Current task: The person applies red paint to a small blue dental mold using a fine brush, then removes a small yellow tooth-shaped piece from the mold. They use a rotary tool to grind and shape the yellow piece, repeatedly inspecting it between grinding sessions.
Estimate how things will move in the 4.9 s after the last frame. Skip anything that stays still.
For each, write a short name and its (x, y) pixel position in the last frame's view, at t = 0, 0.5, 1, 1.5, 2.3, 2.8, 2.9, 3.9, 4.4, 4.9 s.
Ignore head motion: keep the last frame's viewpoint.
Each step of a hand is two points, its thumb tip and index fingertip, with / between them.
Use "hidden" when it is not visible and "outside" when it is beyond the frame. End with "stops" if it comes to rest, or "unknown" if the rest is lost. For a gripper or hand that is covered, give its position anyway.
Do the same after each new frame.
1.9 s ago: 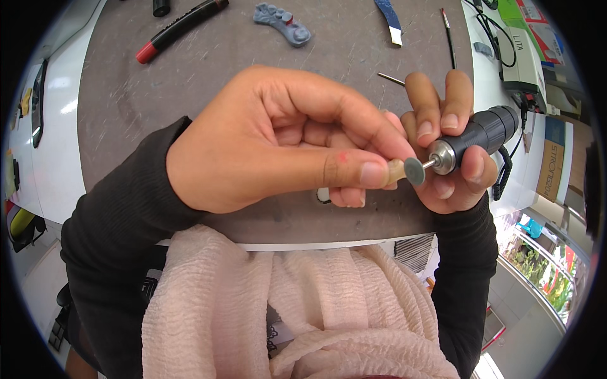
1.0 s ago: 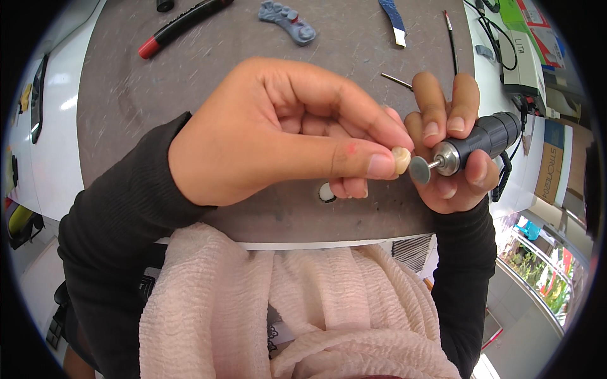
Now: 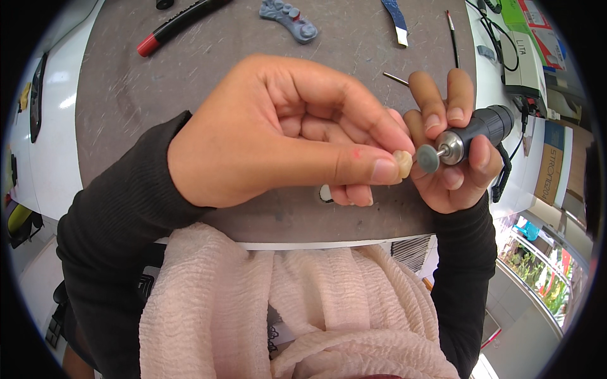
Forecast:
small yellow tooth-shaped piece: (403, 163) (403, 155) (408, 165) (410, 174) (408, 174) (407, 176) (404, 174) (407, 179) (405, 177) (404, 171)
black rotary tool with grinding disc: (471, 135) (473, 137) (474, 144) (473, 151) (474, 148) (480, 139) (482, 137) (477, 145) stops
left hand: (381, 164)/(392, 143) (385, 159)/(397, 137) (395, 164)/(403, 150) (390, 177)/(400, 162) (390, 174)/(401, 163) (381, 179)/(401, 164) (379, 181)/(400, 160) stops
right hand: (485, 156)/(457, 119) (482, 156)/(457, 118) (488, 181)/(462, 126) (482, 196)/(458, 136) (484, 186)/(456, 132) (494, 163)/(464, 124) (494, 160)/(467, 121) (478, 177)/(459, 128) (477, 172)/(457, 126) unknown

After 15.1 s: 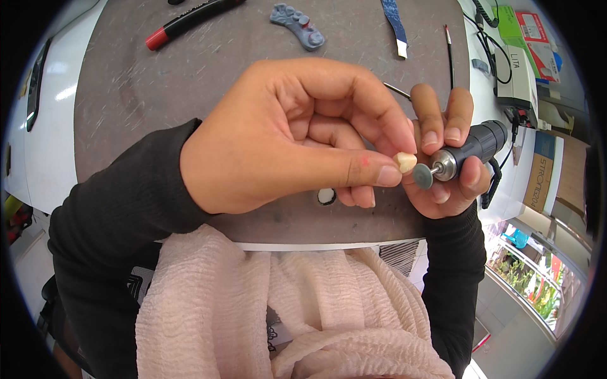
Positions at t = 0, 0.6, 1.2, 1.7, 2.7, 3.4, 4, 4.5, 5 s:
left hand: (382, 172)/(396, 138) (382, 176)/(394, 142) (380, 178)/(391, 151) (378, 178)/(389, 154) (380, 178)/(392, 154) (380, 176)/(392, 152) (381, 175)/(393, 151) (380, 178)/(392, 153) (376, 165)/(394, 132)
right hand: (472, 173)/(459, 133) (470, 171)/(453, 131) (474, 162)/(450, 131) (470, 165)/(447, 129) (471, 164)/(447, 129) (470, 166)/(447, 130) (469, 169)/(448, 133) (470, 163)/(448, 128) (487, 151)/(462, 127)

